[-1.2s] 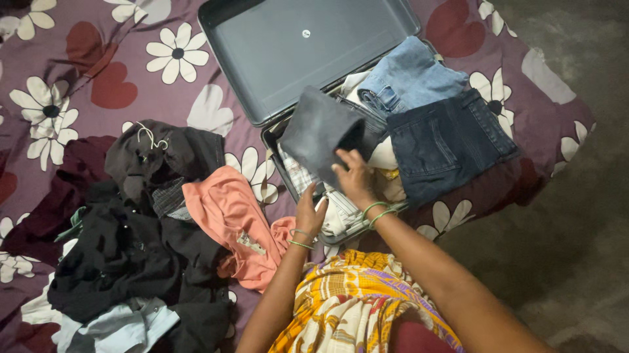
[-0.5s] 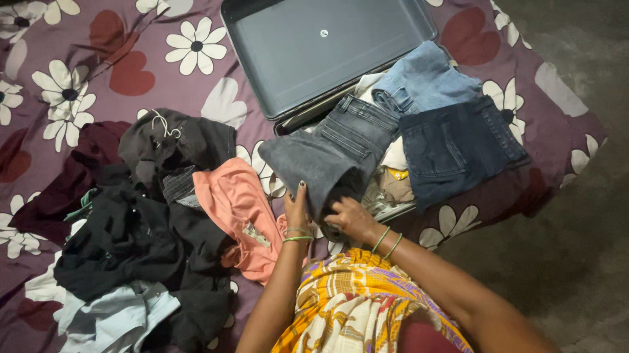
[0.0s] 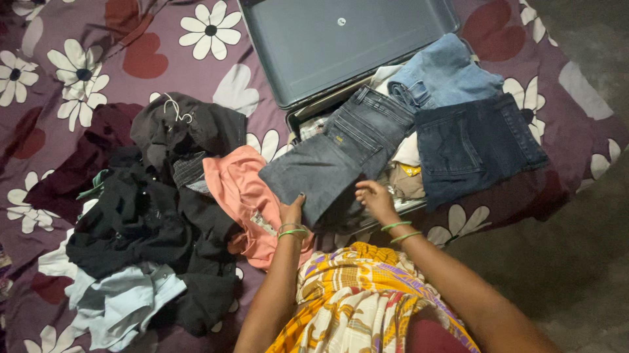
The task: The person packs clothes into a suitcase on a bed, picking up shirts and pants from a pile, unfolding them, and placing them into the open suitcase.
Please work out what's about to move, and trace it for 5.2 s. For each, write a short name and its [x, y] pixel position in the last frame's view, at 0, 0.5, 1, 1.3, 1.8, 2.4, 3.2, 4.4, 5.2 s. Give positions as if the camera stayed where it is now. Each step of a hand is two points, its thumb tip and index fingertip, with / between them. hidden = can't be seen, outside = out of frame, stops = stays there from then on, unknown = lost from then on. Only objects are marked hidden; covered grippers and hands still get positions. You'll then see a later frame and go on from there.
left hand: [302, 194]/[293, 196] [306, 198]/[301, 197] [281, 184]/[273, 186] [275, 190]/[279, 183] [283, 209]/[285, 191] [280, 216]/[291, 192] [328, 197]/[322, 174] [330, 198]/[337, 194] [248, 202]/[254, 192]
right hand: [362, 191]/[357, 186] [349, 171]/[352, 169] [324, 163]/[326, 144] [319, 228]/[297, 220] [332, 218]/[321, 216] [357, 175]/[345, 174] [372, 153]/[355, 150] [335, 194]/[343, 181] [452, 143]/[455, 136]

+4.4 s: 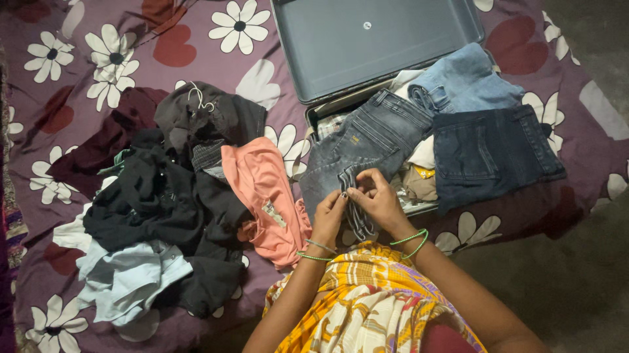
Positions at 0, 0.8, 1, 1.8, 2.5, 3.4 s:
faded dark gray jeans: [358, 157] [359, 167] [359, 171] [360, 174] [364, 176] [365, 160]
left hand: [345, 197]/[352, 193] [264, 192]/[271, 183] [229, 193]/[235, 187] [214, 199]/[218, 189] [218, 198]/[224, 183] [221, 204]/[230, 185]
right hand: [351, 192]/[360, 180] [471, 153]/[475, 147] [503, 149]/[508, 142] outside [416, 150]/[416, 141] [494, 101]/[504, 97]

